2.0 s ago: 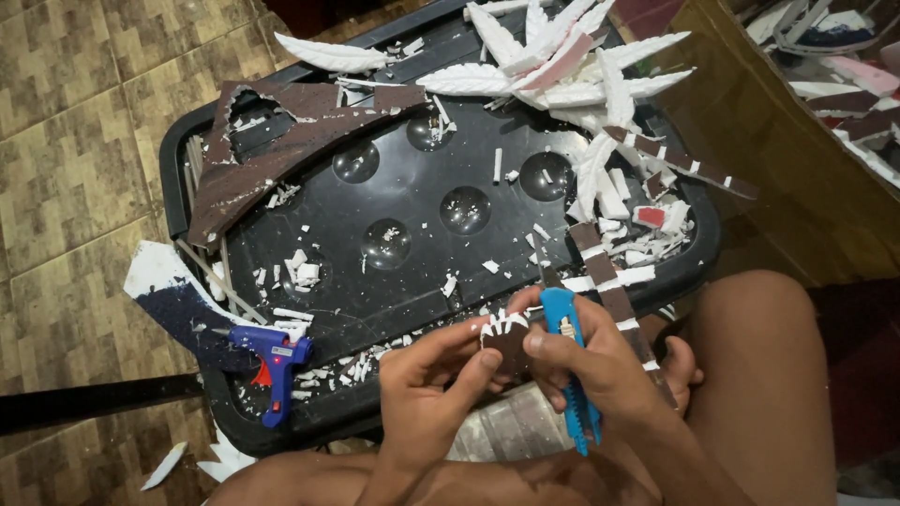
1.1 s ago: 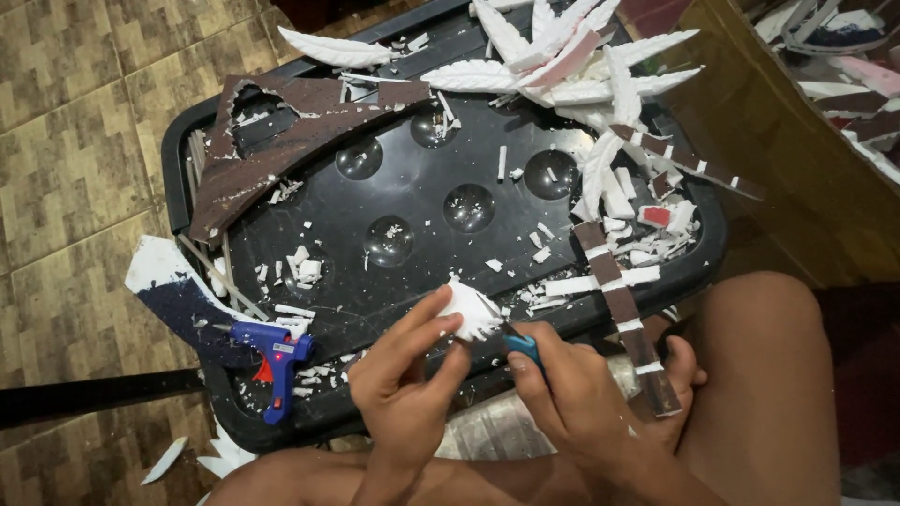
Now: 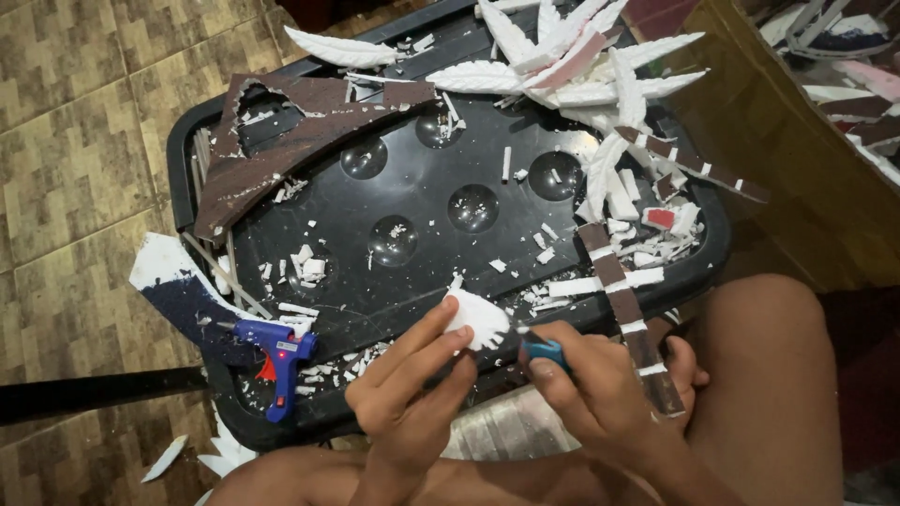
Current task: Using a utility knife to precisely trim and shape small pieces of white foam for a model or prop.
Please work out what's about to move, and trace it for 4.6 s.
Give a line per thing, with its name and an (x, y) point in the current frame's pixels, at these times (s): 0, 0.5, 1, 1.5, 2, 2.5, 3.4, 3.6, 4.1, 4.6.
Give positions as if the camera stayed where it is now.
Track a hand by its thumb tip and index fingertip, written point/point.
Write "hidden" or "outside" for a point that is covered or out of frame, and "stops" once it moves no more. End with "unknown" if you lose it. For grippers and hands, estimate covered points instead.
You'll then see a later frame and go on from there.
blue utility knife: (546, 353) (535, 354) (549, 348) (529, 349) (521, 343) stops
left hand: (467, 356)/(461, 335) (467, 360)/(458, 337) (464, 358)/(458, 337) (473, 343)/(458, 312) (471, 344)/(461, 305) (472, 339)/(465, 304) (475, 338)/(466, 306) stops
right hand: (538, 365)/(523, 358) (530, 375)/(517, 346) (546, 366)/(524, 351) (521, 358)/(503, 357) (511, 357)/(502, 337) (511, 353)/(501, 341) (511, 350)/(503, 338) (512, 350)/(504, 336) (513, 351)/(506, 339) (513, 346)/(509, 343)

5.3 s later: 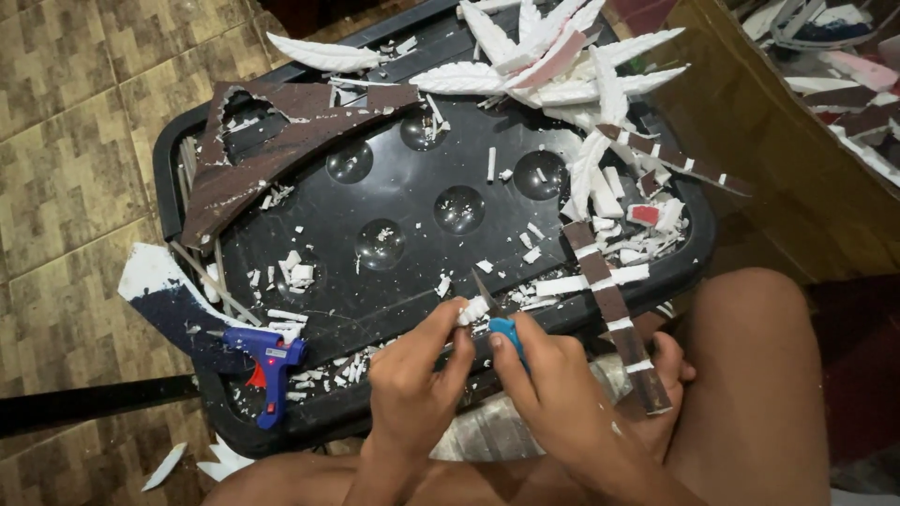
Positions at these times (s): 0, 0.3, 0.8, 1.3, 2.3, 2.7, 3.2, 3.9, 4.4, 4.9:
blue utility knife: (509, 339) (509, 342) (507, 341) (506, 342) (517, 349) (547, 345) (531, 341) (520, 339) stops
left hand: (460, 335)/(455, 304) (455, 333)/(451, 301) (460, 333)/(457, 304) (461, 327)/(456, 298) (472, 326)/(465, 298) (468, 321)/(462, 296) (470, 331)/(466, 306) stops
right hand: (498, 348)/(500, 355) (501, 354)/(505, 363) (501, 349)/(502, 356) (500, 349)/(503, 356) (501, 340)/(503, 350) (530, 329)/(530, 355) (515, 329)/(520, 356) (505, 337)/(505, 353) (505, 338)/(505, 351) (512, 347)/(517, 356)

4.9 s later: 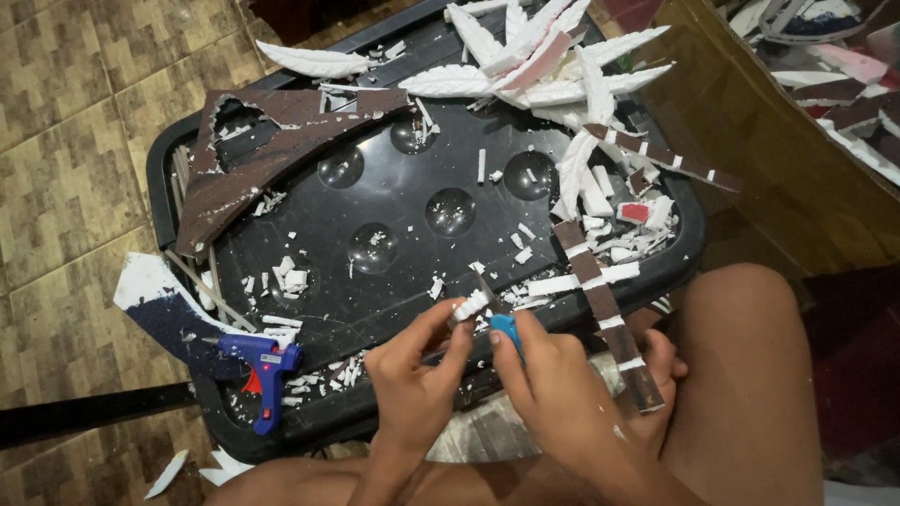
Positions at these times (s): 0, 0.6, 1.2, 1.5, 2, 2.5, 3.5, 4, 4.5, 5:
blue utility knife: (510, 340) (513, 345) (517, 349) (516, 351) (512, 350) (515, 348) (519, 361) (541, 347) (538, 336) (561, 336)
small notched white and brown foam piece: (470, 306) (469, 305) (472, 303) (472, 303) (468, 301) (472, 301) (468, 297) (473, 298) (482, 324) (479, 324)
left hand: (466, 331)/(457, 300) (460, 327)/(452, 296) (460, 324)/(457, 296) (457, 324)/(457, 298) (457, 323)/(450, 294) (461, 322)/(455, 296) (462, 315)/(452, 289) (468, 320)/(462, 291) (472, 342)/(477, 310) (456, 355)/(473, 322)
right hand: (503, 346)/(509, 355) (502, 347)/(512, 362) (502, 337)/(513, 356) (501, 343)/(514, 362) (498, 343)/(508, 357) (499, 337)/(511, 355) (496, 339)/(503, 369) (524, 303)/(508, 318) (500, 349)/(486, 316) (522, 317)/(518, 323)

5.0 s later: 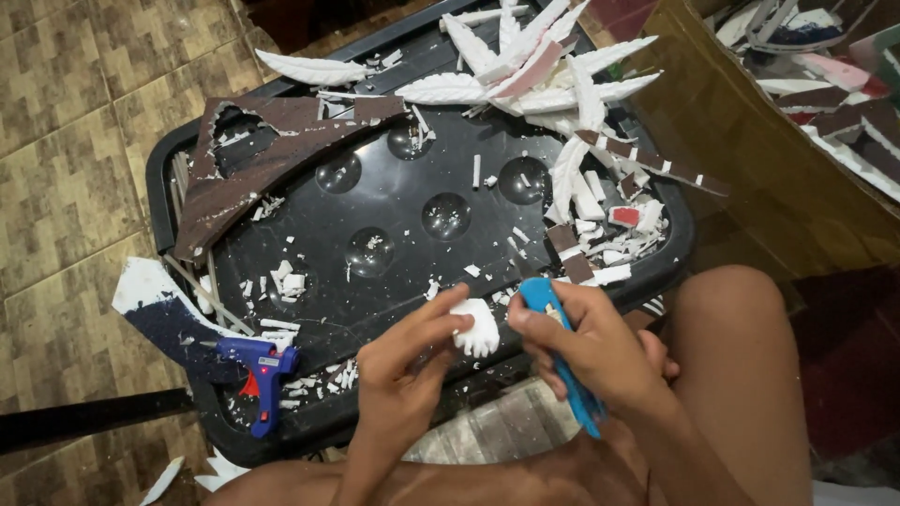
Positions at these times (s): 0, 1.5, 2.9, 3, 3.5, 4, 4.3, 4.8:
blue utility knife: (555, 337) (544, 348) (513, 315) (511, 312) (493, 333) (485, 358) (475, 367) (470, 369)
small notched white and brown foam piece: (475, 326) (487, 356) (463, 296) (460, 291) (445, 314) (442, 338) (429, 337) (434, 338)
left hand: (453, 357)/(469, 324) (476, 385)/(473, 343) (453, 300)/(456, 278) (448, 296)/(455, 275) (430, 298)/(451, 290) (420, 316)/(439, 324) (405, 318)/(426, 323) (408, 320)/(430, 327)
right hand: (518, 319)/(513, 325) (500, 366)/(493, 344) (504, 325)/(506, 313) (505, 322)/(506, 305) (489, 346)/(490, 339) (470, 364)/(466, 370) (457, 373)/(456, 381) (452, 378)/(453, 373)

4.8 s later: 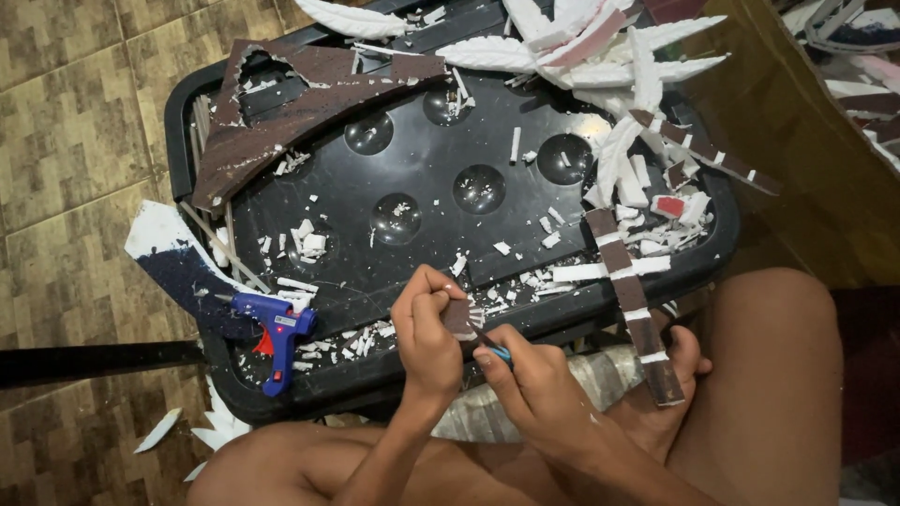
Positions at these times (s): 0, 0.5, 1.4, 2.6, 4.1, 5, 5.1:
blue utility knife: (499, 353) (549, 335) (516, 313) (516, 310) (521, 321) (516, 313) (516, 312)
small notched white and brown foam piece: (463, 318) (497, 299) (480, 265) stops
left hand: (438, 296)/(460, 306) (475, 306)/(471, 289) (475, 276)/(479, 251) (477, 274)/(478, 249) (474, 276)/(487, 247) stops
right hand: (481, 360)/(481, 355) (518, 330)/(518, 316) (498, 288)/(499, 306) (498, 281)/(497, 306) (500, 295)/(512, 301) (497, 284)/(505, 306) (497, 284)/(505, 306)

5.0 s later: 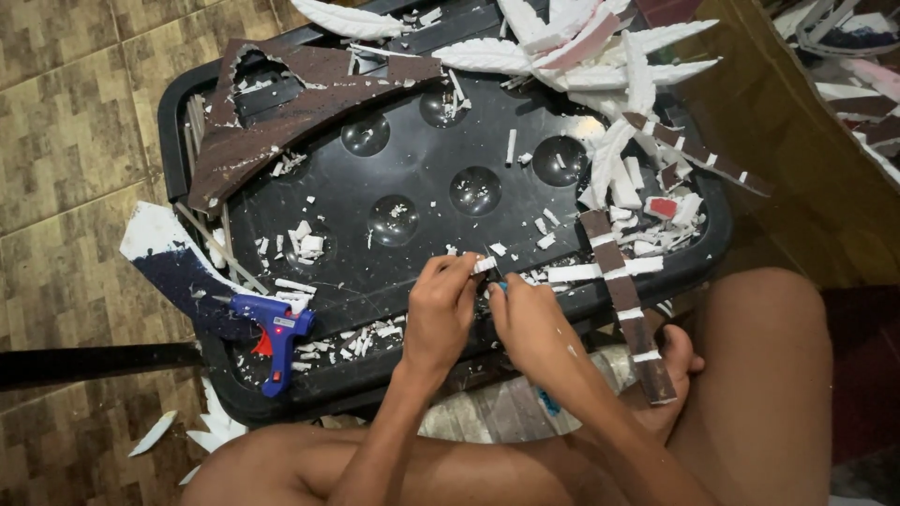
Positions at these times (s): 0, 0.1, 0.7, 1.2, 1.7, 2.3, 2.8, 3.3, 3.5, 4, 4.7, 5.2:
blue utility knife: (513, 313) (513, 313) (515, 318) (518, 328) (523, 334) (531, 336) (542, 348) (559, 329) (564, 317) stops
small notched white and brown foam piece: (482, 270) (482, 269) (481, 266) (480, 266) (481, 267) (486, 270) (490, 272) (488, 273) (502, 289) (506, 299) stops
left hand: (472, 277)/(484, 250) (472, 278)/(482, 249) (472, 276)/(476, 249) (472, 275)/(474, 249) (474, 277)/(476, 251) (480, 281)/(482, 257) (491, 282)/(488, 260) (489, 290)/(488, 269) (507, 306)/(507, 281) (512, 316)/(512, 290) (516, 315)/(515, 296) (516, 322)/(517, 304)
right hand: (494, 285)/(503, 307) (494, 285)/(503, 307) (494, 290)/(502, 301) (492, 292)/(506, 294) (490, 290)/(495, 343) (506, 295)/(504, 322) (510, 296)/(505, 337) (532, 283)/(525, 316) (534, 285)/(525, 281) stops

